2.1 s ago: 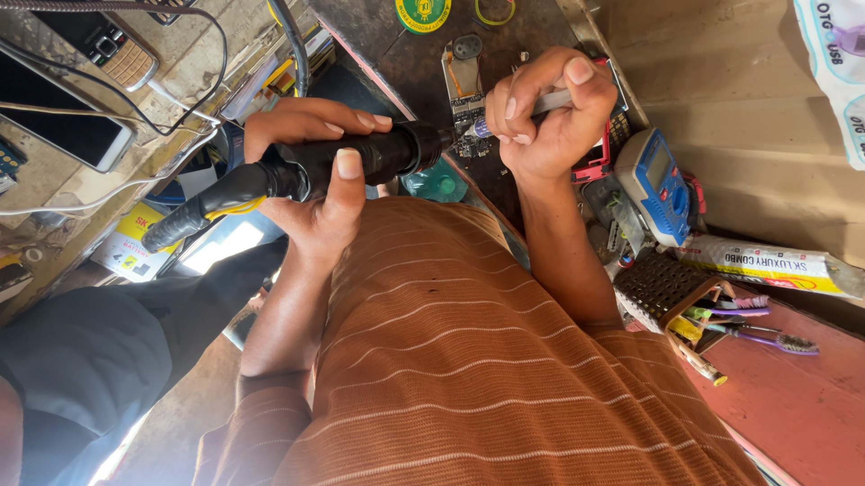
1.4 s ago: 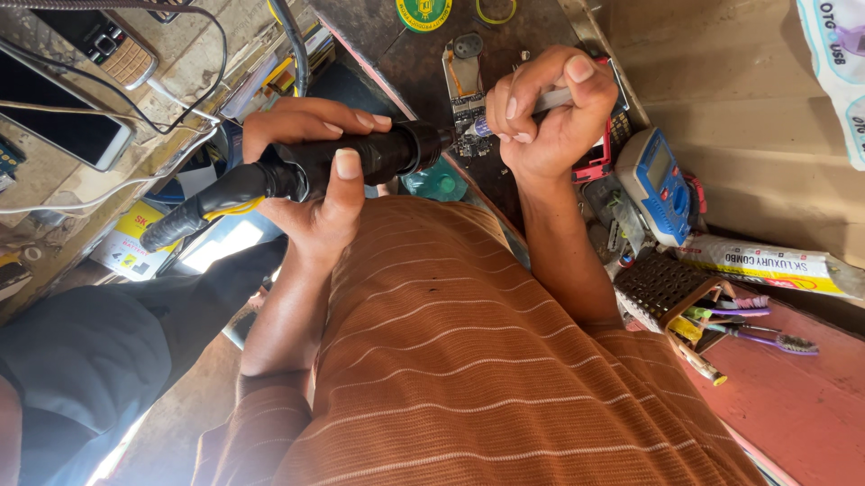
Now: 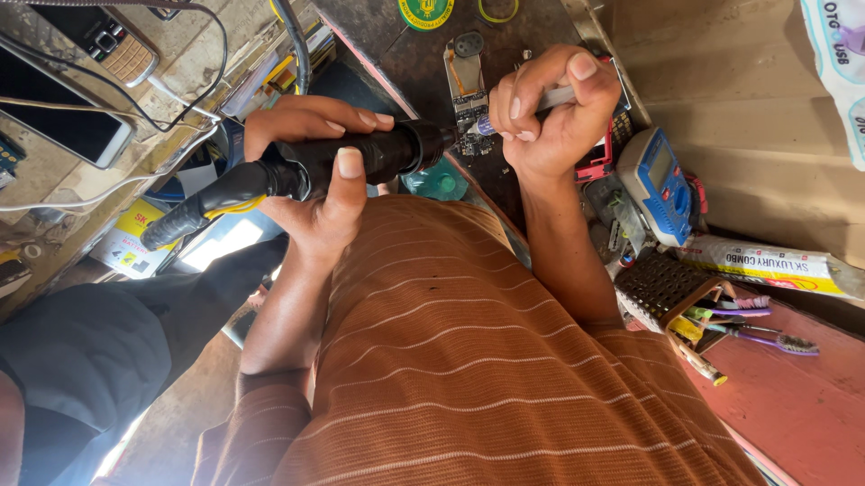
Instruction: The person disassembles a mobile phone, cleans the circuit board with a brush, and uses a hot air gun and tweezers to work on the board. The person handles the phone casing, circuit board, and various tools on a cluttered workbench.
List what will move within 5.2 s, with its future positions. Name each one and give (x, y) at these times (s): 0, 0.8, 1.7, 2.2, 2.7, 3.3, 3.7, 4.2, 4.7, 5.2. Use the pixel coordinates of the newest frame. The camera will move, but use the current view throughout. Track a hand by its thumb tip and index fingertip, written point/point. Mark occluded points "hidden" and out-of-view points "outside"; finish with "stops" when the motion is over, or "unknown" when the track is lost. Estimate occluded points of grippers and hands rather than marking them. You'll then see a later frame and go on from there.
black hot air gun: (322, 163) (319, 167) (307, 179) (299, 174) (313, 156) (341, 129) (359, 131) (372, 132) (384, 132) (385, 131)
flux syringe: (547, 101) (548, 101) (605, 87) (533, 50) (533, 44) (535, 36) stops
metal tweezers: hidden hidden (535, 103) (535, 103) (535, 103) (535, 103) (538, 78) (613, 150) (552, 197) (536, 179)
left hand: (357, 152)/(325, 129) (355, 153)/(321, 128) (336, 170)/(301, 141) (331, 162)/(294, 135) (353, 142)/(317, 121) (390, 114)/(348, 91) (406, 117)/(362, 95) (420, 118)/(376, 91) (426, 119)/(382, 92) (432, 119)/(385, 89)
right hand: (593, 59)/(533, 112) (595, 60)/(533, 110) (714, 64)/(618, 71) outside unknown

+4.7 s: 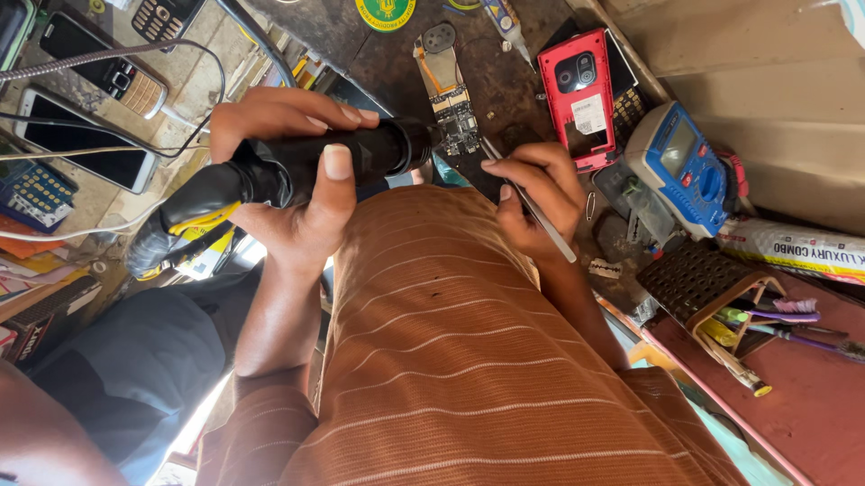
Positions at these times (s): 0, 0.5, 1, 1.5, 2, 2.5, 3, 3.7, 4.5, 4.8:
black hot air gun: (305, 165) (307, 164) (308, 164) (306, 167) (312, 166) (310, 161) (307, 165) (318, 159) (359, 131) (366, 129)
metal tweezers: (528, 201) (506, 184) (502, 181) (502, 181) (512, 182) stops
left hand: (346, 147)/(302, 123) (353, 146)/(306, 120) (353, 147)/(306, 119) (350, 149)/(303, 121) (356, 149)/(310, 122) (356, 146)/(309, 118) (352, 149)/(306, 121) (370, 139)/(321, 112) (419, 113)/(370, 94) (423, 111)/(375, 91)
right hand: (506, 182)/(502, 161) (482, 170)/(497, 161) (477, 169)/(493, 161) (478, 169)/(492, 160) stops

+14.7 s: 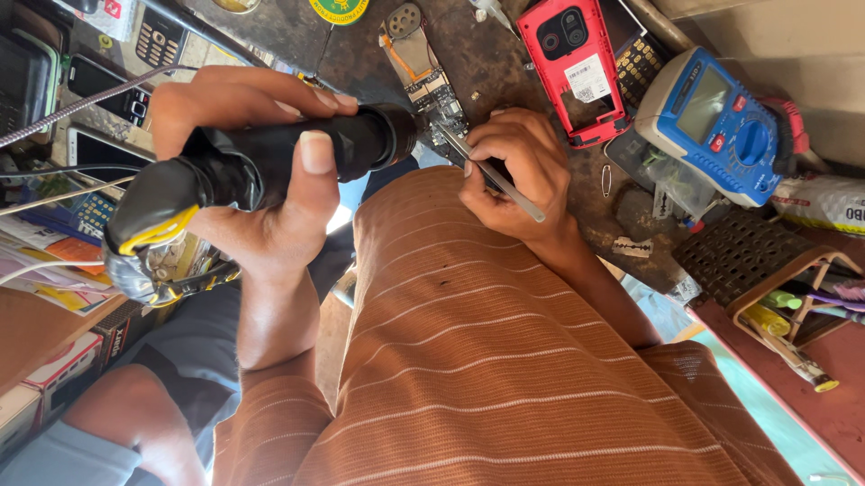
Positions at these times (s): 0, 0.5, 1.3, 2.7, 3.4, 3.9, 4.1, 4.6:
black hot air gun: (266, 161) (269, 169) (264, 169) (258, 167) (233, 189) (65, 244) (149, 170) (221, 77)
metal tweezers: (492, 173) (489, 172) (485, 171) (485, 171) (506, 173) (442, 196) (339, 241) hidden
left hand: (333, 133)/(275, 125) (333, 142)/(278, 129) (326, 142)/(271, 128) (322, 141)/(266, 125) (282, 166)/(228, 144) (2, 381)/(22, 312) (87, 263)/(92, 200) (119, 146)/(191, 83)
right hand: (470, 159)/(481, 147) (468, 158)/(478, 146) (464, 159)/(475, 145) (465, 158)/(474, 147) (484, 159)/(499, 150) (428, 203)/(413, 192) (317, 243)/(317, 243) (219, 141)/(239, 117)

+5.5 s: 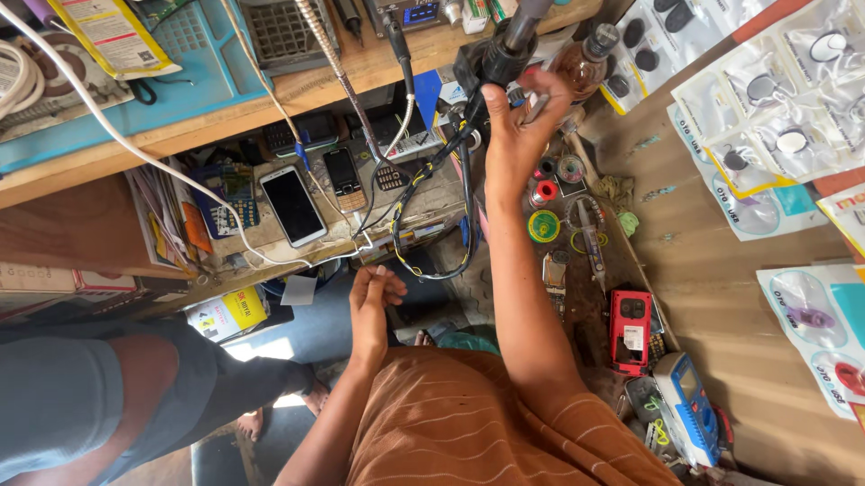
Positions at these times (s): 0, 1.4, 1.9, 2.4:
black hot air gun: (508, 54) (497, 61) (482, 77) (482, 77)
metal tweezers: hidden (363, 273) (377, 300) (318, 408)
left hand: (380, 271)/(390, 277) (376, 279)/(385, 287) (374, 311)/(390, 302) (325, 410)/(340, 421)
right hand: (488, 90)/(524, 72) (466, 113)/(483, 104) (381, 304)/(368, 297) (408, 351)/(401, 348)

